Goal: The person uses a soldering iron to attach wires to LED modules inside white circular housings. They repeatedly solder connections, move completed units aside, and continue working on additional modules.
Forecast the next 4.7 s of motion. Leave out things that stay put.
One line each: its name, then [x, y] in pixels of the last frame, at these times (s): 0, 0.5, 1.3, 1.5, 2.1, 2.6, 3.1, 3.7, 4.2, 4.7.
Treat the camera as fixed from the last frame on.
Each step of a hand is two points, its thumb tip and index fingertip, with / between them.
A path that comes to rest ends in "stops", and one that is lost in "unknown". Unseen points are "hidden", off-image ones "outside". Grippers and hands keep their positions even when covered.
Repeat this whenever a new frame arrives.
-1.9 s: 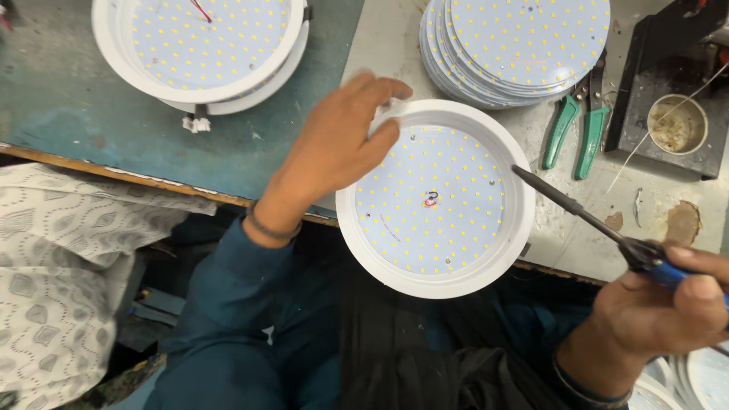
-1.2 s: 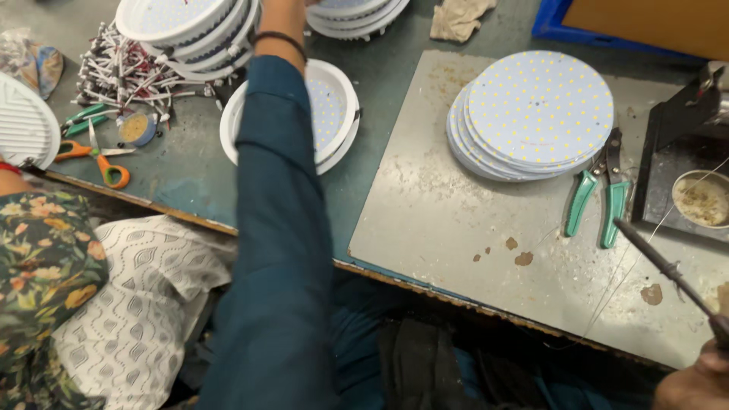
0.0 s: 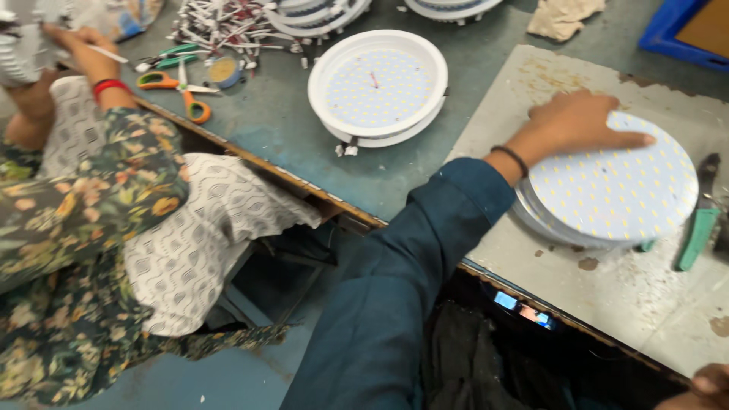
stack of round LED boards: [601, 191] [612, 219] stops
round LED board: [612, 174] [622, 204] [622, 204] [622, 204] [622, 204] [622, 204] [622, 204] [625, 224] [626, 240] [626, 240]
short piece of wire: hidden hidden hidden hidden hidden [624, 320] [579, 154] [630, 216] [628, 233] [628, 236]
left hand: [646, 145]/[613, 109] [727, 172]/[693, 126] [531, 308]/[551, 321] [489, 291]/[503, 300] [621, 400]/[621, 382] [613, 318]/[622, 306] [582, 173]/[579, 166] [602, 222]/[600, 218] [593, 231]/[597, 231] [594, 230]/[596, 230]

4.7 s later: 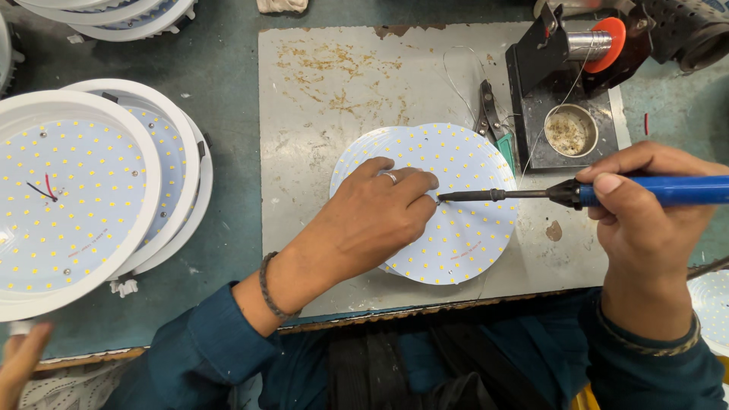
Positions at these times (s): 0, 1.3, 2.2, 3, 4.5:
blue soldering iron: [581, 194] [572, 207] [617, 216] [591, 230] [583, 233]
round LED board: [439, 203] [439, 203] [430, 222] [272, 83] [272, 83]
short piece of wire: [436, 202] [425, 208] [407, 313] [406, 220] [429, 222]
left hand: [410, 211]/[412, 210] [399, 226]/[398, 224] [387, 313]/[386, 313] [390, 226]/[392, 221] [406, 244]/[413, 236]
right hand: [608, 178]/[593, 184] [612, 198]/[595, 199] [660, 219]/[643, 224] [631, 230]/[615, 233] [618, 227]/[613, 228]

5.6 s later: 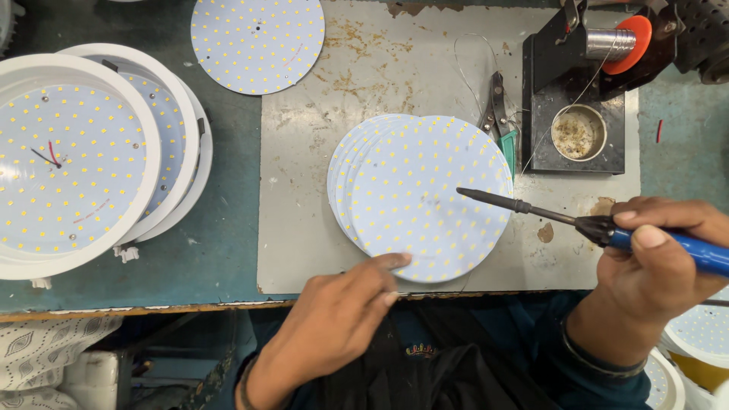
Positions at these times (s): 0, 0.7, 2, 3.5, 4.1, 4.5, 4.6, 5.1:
blue soldering iron: [606, 232] [618, 226] [576, 224] [585, 226] [561, 227] [585, 229] [595, 234] [609, 233]
round LED board: [431, 199] [258, 66] [281, 76] stops
round LED board: hidden [438, 193] [438, 193] [438, 193] [438, 193] [432, 204] [425, 212] [404, 212]
short piece of wire: hidden hidden [441, 192] [429, 196] [427, 198] [375, 265] [357, 289] [349, 279]
left hand: [386, 293]/[380, 289] [285, 133]/[283, 131] [413, 207]/[415, 202] [400, 209]/[402, 204] [401, 209]/[402, 207] [389, 304]/[384, 291] [353, 287]/[350, 286] [344, 283]/[344, 280]
right hand: [654, 239]/[640, 236] [668, 234]/[651, 233] [605, 218]/[590, 211] [621, 227]/[610, 222] [588, 221]/[583, 216] [633, 233]/[624, 227] [645, 238]/[633, 238] [663, 243]/[640, 241]

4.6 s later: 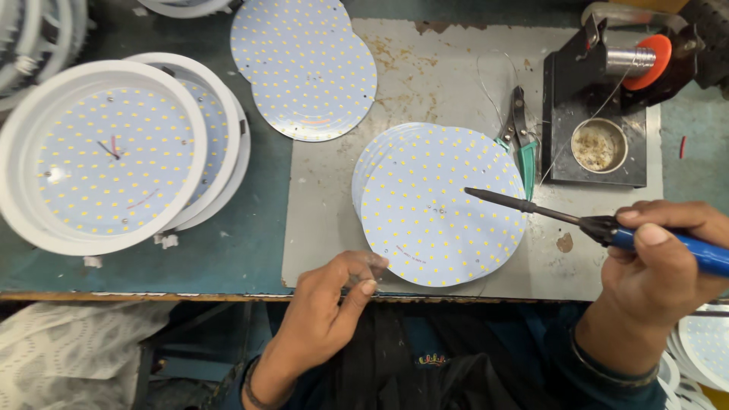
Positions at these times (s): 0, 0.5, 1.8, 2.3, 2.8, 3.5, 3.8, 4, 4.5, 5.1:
blue soldering iron: [609, 232] [624, 233] [610, 241] [572, 233] [529, 202] [573, 197] [584, 201] [593, 217] [575, 261] [566, 257]
stack of round LED boards: [433, 200] [433, 200] [433, 200] [433, 200] [427, 189] [427, 221] stops
round LED board: [442, 207] [422, 208] [369, 120] [297, 44] stops
round LED board: hidden hidden [417, 211] [417, 211] [424, 180] [439, 225] stops
short piece of wire: [376, 280] [369, 270] hidden hidden hidden [420, 243] [433, 227] [433, 229] [438, 230] [444, 231]
left hand: [373, 278]/[369, 278] [364, 273]/[364, 272] [271, 98]/[274, 104] [406, 78]/[402, 81] [427, 111]/[416, 110] [414, 253]/[408, 249] [424, 236]/[420, 229] [423, 235]/[415, 230] [411, 241]/[411, 235] [413, 237]/[414, 233]
right hand: [659, 235]/[647, 236] [678, 242]/[656, 241] [655, 270]/[629, 236] [572, 278]/[585, 215] [432, 256]/[509, 211] [488, 241]/[563, 217] [523, 238]/[583, 209] [607, 278]/[614, 213] [607, 264]/[587, 249] [583, 252]/[564, 236]

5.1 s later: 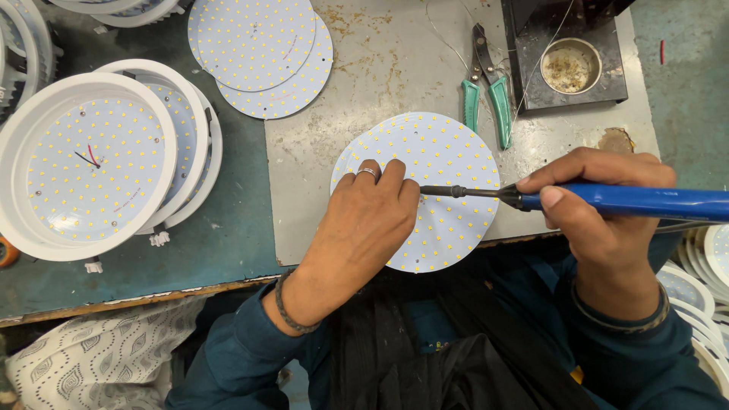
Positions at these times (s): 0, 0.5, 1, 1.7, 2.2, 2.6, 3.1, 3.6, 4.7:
blue soldering iron: [535, 199] [546, 208] [542, 212] [559, 206] [569, 198] [615, 196] [599, 192] [621, 166] [554, 197]
round LED board: [421, 192] [421, 192] [421, 192] [421, 192] [415, 194] [397, 188] [375, 205] [265, 42] [258, 56]
round LED board: hidden hidden hidden hidden hidden hidden hidden [366, 207] [407, 201]
short piece of wire: [420, 197] hidden hidden hidden [434, 302] [386, 288] [331, 272] hidden hidden
left hand: [392, 208]/[391, 203] [394, 223]/[392, 217] [397, 219]/[396, 214] [405, 261]/[397, 249] [426, 310]/[422, 303] [344, 265]/[344, 267] [322, 278]/[329, 274] [193, 89]/[206, 83] [382, 204]/[376, 201]
right hand: [548, 190]/[534, 179] [573, 205]/[556, 195] [558, 207]/[543, 194] [591, 203]/[570, 194] [625, 201]/[592, 197] [679, 201]/[642, 202] [658, 186]/[632, 192] [647, 190]/[638, 177] [602, 197]/[589, 199]

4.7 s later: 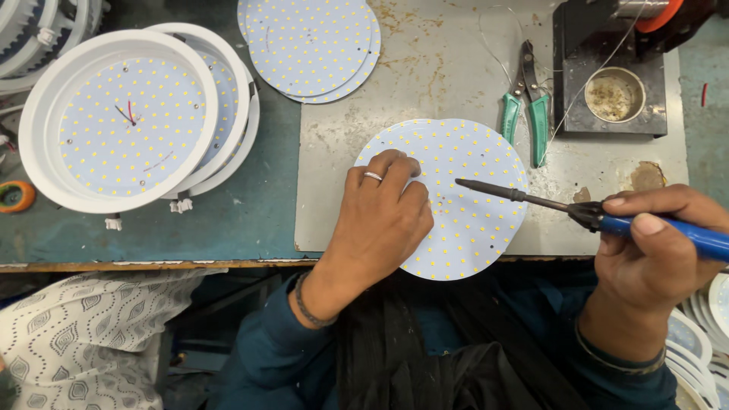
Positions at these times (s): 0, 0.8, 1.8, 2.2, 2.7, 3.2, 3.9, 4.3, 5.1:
blue soldering iron: [599, 218] [591, 223] [579, 227] [572, 224] [587, 233] [575, 234] [589, 241] [583, 231] [578, 227]
short piece of wire: hidden [448, 200] [445, 203] [429, 200] [443, 205] [444, 205] [445, 206] [445, 203] [444, 199]
left hand: [421, 201]/[415, 197] [437, 195]/[434, 189] [432, 189]/[426, 189] [419, 201]/[412, 197] [432, 213]/[427, 209] [422, 218]/[432, 204] [418, 213]/[426, 203] [424, 197]/[432, 191] [426, 205]/[426, 201]
right hand: [653, 225]/[637, 225] [627, 224]/[601, 213] [604, 228]/[584, 220] [598, 223]/[582, 210] [620, 233]/[602, 219] [597, 233]/[579, 220] [605, 243]/[588, 224] [605, 229]/[587, 215] [598, 223]/[579, 210]

